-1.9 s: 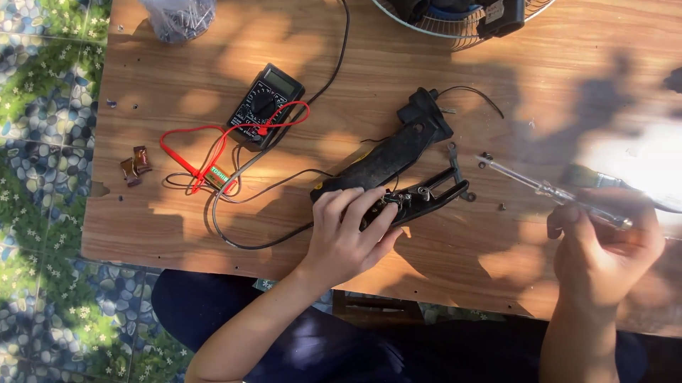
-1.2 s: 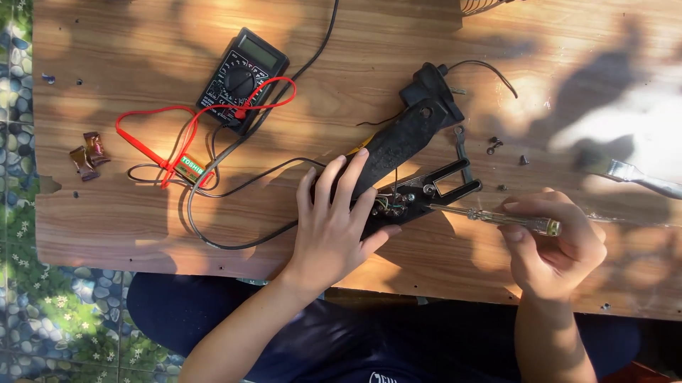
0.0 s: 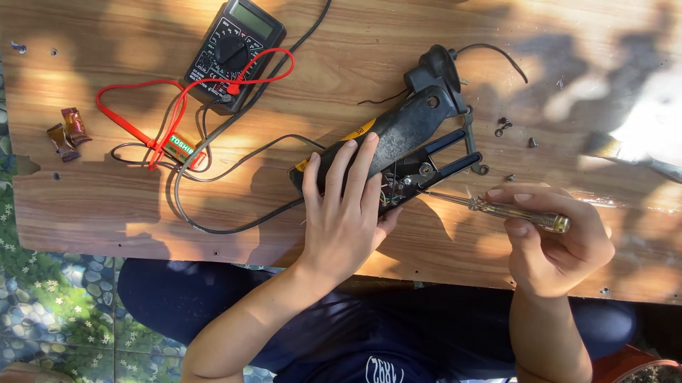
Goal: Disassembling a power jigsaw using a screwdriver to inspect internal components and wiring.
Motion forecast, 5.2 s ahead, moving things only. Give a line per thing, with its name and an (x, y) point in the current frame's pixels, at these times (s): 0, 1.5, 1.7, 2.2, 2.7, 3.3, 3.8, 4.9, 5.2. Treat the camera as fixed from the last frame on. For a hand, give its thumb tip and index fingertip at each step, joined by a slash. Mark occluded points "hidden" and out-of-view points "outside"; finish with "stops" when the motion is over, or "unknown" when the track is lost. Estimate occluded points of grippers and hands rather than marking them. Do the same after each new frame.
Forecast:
clear-handled screwdriver: (499, 210) (453, 182) (429, 190) hidden hidden (424, 181) (426, 184) hidden hidden
right hand: (511, 217)/(532, 203) (438, 187)/(454, 169) (432, 200)/(443, 185) (474, 166)/(490, 169) (467, 179)/(481, 184) (475, 170)/(480, 177) (476, 187)/(467, 179) (459, 166)/(474, 189) (456, 174)/(472, 185)

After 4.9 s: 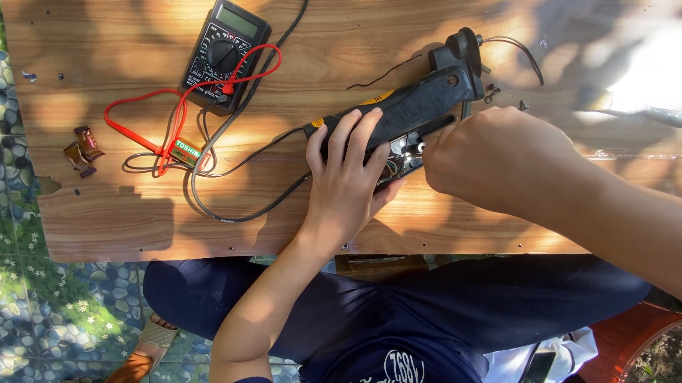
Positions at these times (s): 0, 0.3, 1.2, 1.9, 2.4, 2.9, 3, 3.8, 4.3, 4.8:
clear-handled screwdriver: hidden hidden hidden (454, 140) (483, 151) (479, 162) (476, 154) (476, 156) (482, 156) (463, 152)
right hand: (465, 135)/(481, 157) (461, 143)/(478, 152) (452, 138)/(464, 144) (440, 125)/(457, 111) (475, 139)/(489, 137) (469, 173)/(467, 157) (463, 156)/(474, 134) (475, 163)/(468, 143) (476, 147)/(498, 129) (454, 151)/(466, 129)

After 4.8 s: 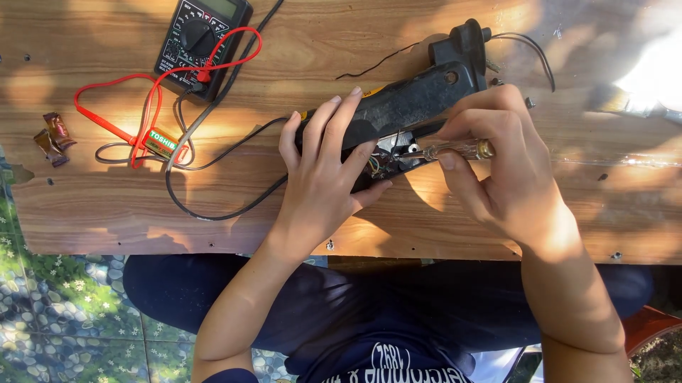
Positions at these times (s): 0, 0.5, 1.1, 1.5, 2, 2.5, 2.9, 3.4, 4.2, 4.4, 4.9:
clear-handled screwdriver: (450, 151) (458, 148) (464, 165) (455, 167) (454, 169) (456, 164) (439, 178) (472, 170) (478, 165) (527, 160) (656, 212)
opened black jigsaw housing with wiring: (399, 114) (412, 113) (413, 116) (408, 116) (406, 115) (405, 116) (404, 115) (414, 117) (422, 129) (402, 124) (421, 128)
left hand: (386, 180)/(371, 143) (399, 162)/(426, 133) (430, 173)/(448, 157) (433, 178)/(437, 149) (429, 178)/(432, 154) (432, 177)/(435, 151) (424, 185)/(416, 152) (447, 179)/(427, 160) (390, 161)/(411, 159) (396, 167)/(392, 156) (411, 149)/(404, 143)
right hand: (441, 148)/(452, 125) (446, 158)/(464, 128) (433, 181)/(480, 145) (443, 160)/(451, 147) (437, 176)/(508, 156) (456, 179)/(473, 124) (405, 183)/(457, 165) (449, 155)/(490, 152) (534, 151)/(517, 127) (586, 133)/(590, 115) outside

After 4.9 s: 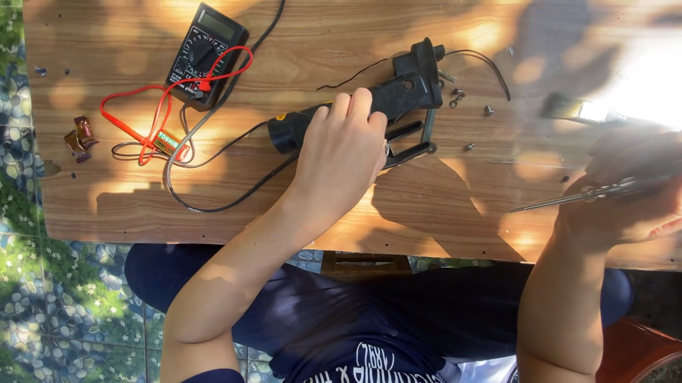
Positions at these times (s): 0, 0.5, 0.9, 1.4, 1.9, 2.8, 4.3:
clear-handled screwdriver: (602, 193) (645, 215) (436, 158) (427, 158) (418, 158) (433, 164) (514, 148)
opened black jigsaw housing with wiring: (378, 111) (335, 120) (357, 117) (360, 115) (357, 116) (360, 118) (354, 116)
left hand: (379, 138)/(371, 131) (461, 70)/(477, 45) (335, 167)/(324, 137) (334, 173)/(329, 141) (337, 180)/(327, 148) (338, 163)/(328, 154) (328, 175)/(317, 170)
right hand: (676, 165)/(622, 175) outside/(673, 201) (404, 178)/(416, 139) (400, 156)/(403, 149) (403, 156)/(404, 147) (414, 158)/(418, 148) (531, 142)/(520, 118)

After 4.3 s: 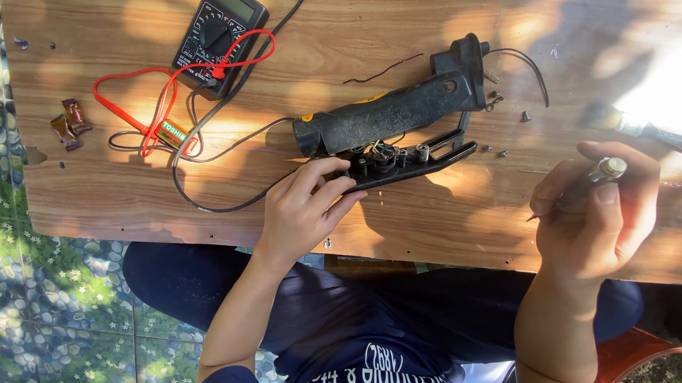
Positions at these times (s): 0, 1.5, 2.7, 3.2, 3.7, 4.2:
clear-handled screwdriver: (581, 187) (547, 189) (415, 190) (506, 201) (483, 182) (470, 175)
opened black jigsaw housing with wiring: (394, 126) (397, 123) (384, 128) (401, 135) (402, 142) (395, 143)
left hand: (359, 187)/(349, 182) (360, 189)/(352, 184) (368, 197)/(365, 175) (379, 196)/(360, 176) (384, 201)/(364, 180) (382, 201)/(363, 179)
right hand: (604, 185)/(592, 154) (566, 186)/(549, 158) (422, 197)/(411, 182) (533, 197)/(531, 176) (519, 186)/(535, 167) (490, 177)/(529, 158)

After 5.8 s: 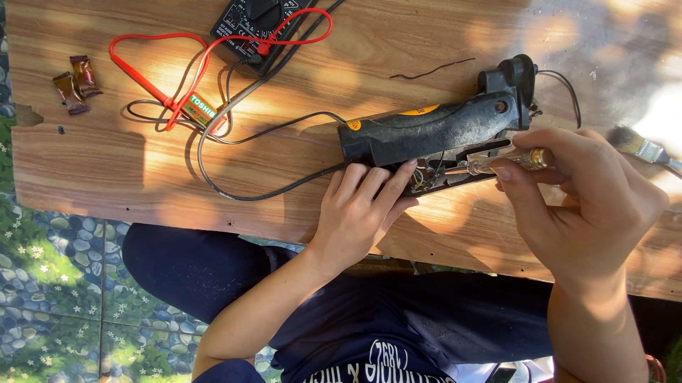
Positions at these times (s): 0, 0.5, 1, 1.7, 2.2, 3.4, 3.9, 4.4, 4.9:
clear-handled screwdriver: (501, 163) (491, 166) (480, 177) (486, 172) (493, 177) hidden hidden (465, 164) (452, 164)
opened black jigsaw housing with wiring: (437, 137) (436, 137) (434, 137) (432, 135) (436, 137) (418, 143) (408, 132) (420, 132) (434, 127)
left hand: (414, 197)/(412, 158) (415, 197)/(413, 159) (416, 196)/(412, 157) (414, 195)/(412, 157) (410, 196)/(413, 159) (405, 196)/(397, 158) (415, 185)/(404, 146) (397, 192)/(392, 150) (404, 193)/(406, 152)
right hand: (494, 159)/(527, 135) (483, 158)/(520, 139) (464, 182)/(494, 158) (468, 176)/(496, 156) (472, 183)/(503, 163) unknown

